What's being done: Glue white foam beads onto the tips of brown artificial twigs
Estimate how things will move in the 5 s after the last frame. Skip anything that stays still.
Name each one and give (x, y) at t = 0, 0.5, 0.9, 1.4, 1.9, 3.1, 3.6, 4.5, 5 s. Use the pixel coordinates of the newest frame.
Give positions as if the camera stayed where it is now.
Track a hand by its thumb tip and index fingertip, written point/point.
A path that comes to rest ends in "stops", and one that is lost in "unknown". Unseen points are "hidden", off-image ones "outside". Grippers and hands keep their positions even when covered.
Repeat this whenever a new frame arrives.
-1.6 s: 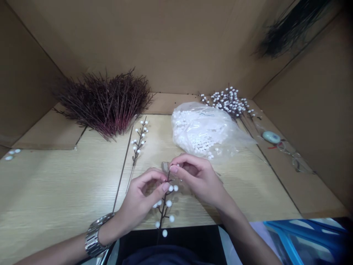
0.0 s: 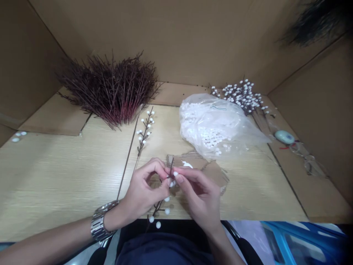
brown twig with white beads: (161, 200) (161, 200) (161, 198) (164, 193) (164, 190) (172, 192) (175, 190) (170, 187) (170, 188)
white foam bead: (175, 174) (175, 174) (174, 173) (177, 173) (176, 168) (173, 165) (169, 167) (167, 164) (168, 165)
left hand: (171, 179)/(165, 183) (171, 179)/(165, 183) (171, 176)/(165, 181) (171, 176)/(165, 182) (172, 172)/(166, 177) (170, 168)/(167, 167) (175, 173)/(172, 175) stops
right hand: (177, 179)/(175, 172) (176, 178)/(174, 171) (174, 177)/(173, 171) (235, 149)/(230, 148) (227, 146)/(224, 147) (179, 158)/(179, 164) (177, 157)/(177, 162) (183, 164)/(180, 157) (181, 165)/(178, 160)

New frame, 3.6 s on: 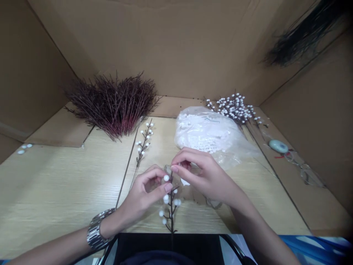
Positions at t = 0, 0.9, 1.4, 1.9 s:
white foam bead: hidden (178, 173) (176, 175) (174, 178)
right hand: (173, 168)/(173, 173) (179, 174)/(176, 168) (178, 176)/(174, 171) (176, 180)/(173, 173)

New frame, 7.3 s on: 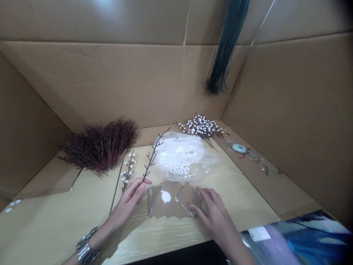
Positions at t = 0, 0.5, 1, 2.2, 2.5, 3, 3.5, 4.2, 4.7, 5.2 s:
bare brown branching twig: (151, 160) (162, 168) (175, 187) (169, 176) (169, 176) (170, 176) (169, 176) (169, 175) (167, 175) (160, 166)
small cardboard glue applicator: (189, 198) (190, 198) (200, 200) (179, 204) (180, 203) (179, 206) (180, 204) (182, 203) (184, 203) (186, 202)
left hand: (146, 184)/(149, 186) (148, 189)/(152, 199) (151, 203)/(152, 219) (149, 201)/(153, 213) (149, 201)/(153, 213) (149, 201)/(154, 212) (150, 201)/(154, 212) (149, 201)/(154, 210) (149, 201)/(155, 207) (145, 197)/(152, 200)
right hand: (195, 203)/(195, 189) (192, 203)/(197, 187) (201, 199)/(205, 185) (181, 206)/(176, 192) (182, 205)/(177, 191) (181, 208)/(175, 193) (182, 208)/(175, 192) (185, 204)/(180, 189) (185, 200)/(184, 187) unknown

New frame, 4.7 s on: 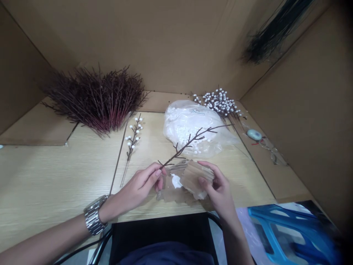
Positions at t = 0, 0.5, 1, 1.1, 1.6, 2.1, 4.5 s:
bare brown branching twig: (183, 148) (177, 137) (168, 134) (167, 133) (173, 135) (168, 132) (169, 135)
left hand: (161, 171)/(165, 177) (157, 167)/(163, 171) (153, 161)/(160, 170) (154, 161)/(160, 170) (159, 164)/(162, 170) (157, 164)/(160, 169) (159, 166)/(163, 173)

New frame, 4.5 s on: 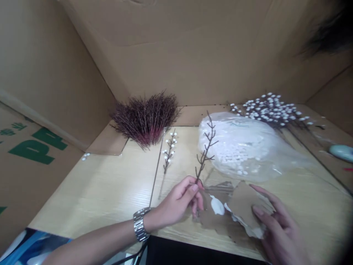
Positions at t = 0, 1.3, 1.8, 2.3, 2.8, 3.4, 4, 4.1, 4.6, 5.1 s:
bare brown branching twig: (207, 151) (204, 152) (203, 152) (206, 153) (199, 149) (202, 150) (205, 150) (206, 151) (207, 150) (210, 152)
small cardboard glue applicator: (249, 208) (248, 209) (248, 208) (247, 208) (247, 210) (247, 209) (250, 206) (255, 205) (272, 176) (237, 174)
left hand: (198, 184)/(202, 193) (198, 183)/(202, 191) (198, 182)/(201, 191) (196, 181)/(199, 191) (192, 177)/(197, 187) (193, 180)/(199, 190) (192, 182)/(197, 192) (193, 182)/(196, 193) (195, 182)/(197, 194) (195, 183)/(199, 195)
right hand: (253, 205)/(252, 186) (253, 203)/(251, 188) (253, 202)/(251, 189) (252, 203)/(248, 189) (254, 203)/(250, 190) (252, 202)/(249, 189) (256, 201)/(254, 187) (259, 199)/(258, 184) (269, 177)/(282, 161) (239, 179)/(251, 163)

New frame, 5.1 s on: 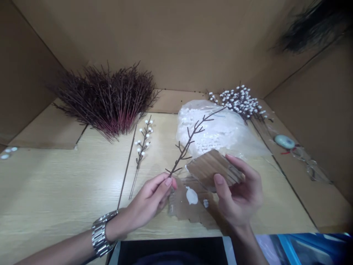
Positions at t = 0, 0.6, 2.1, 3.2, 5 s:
bare brown branching twig: (188, 144) (189, 145) (194, 148) (193, 148) (194, 160)
small cardboard glue applicator: (214, 169) (211, 171) (221, 170) (230, 164) (239, 160)
left hand: (170, 179)/(174, 191) (171, 179)/(176, 192) (173, 181)/(178, 190) (172, 182)/(177, 191) (176, 183)/(183, 189)
right hand: (215, 173)/(230, 158) (212, 175)/(227, 159) (219, 173)/(241, 156) (230, 166)/(247, 151) (227, 165)/(255, 142)

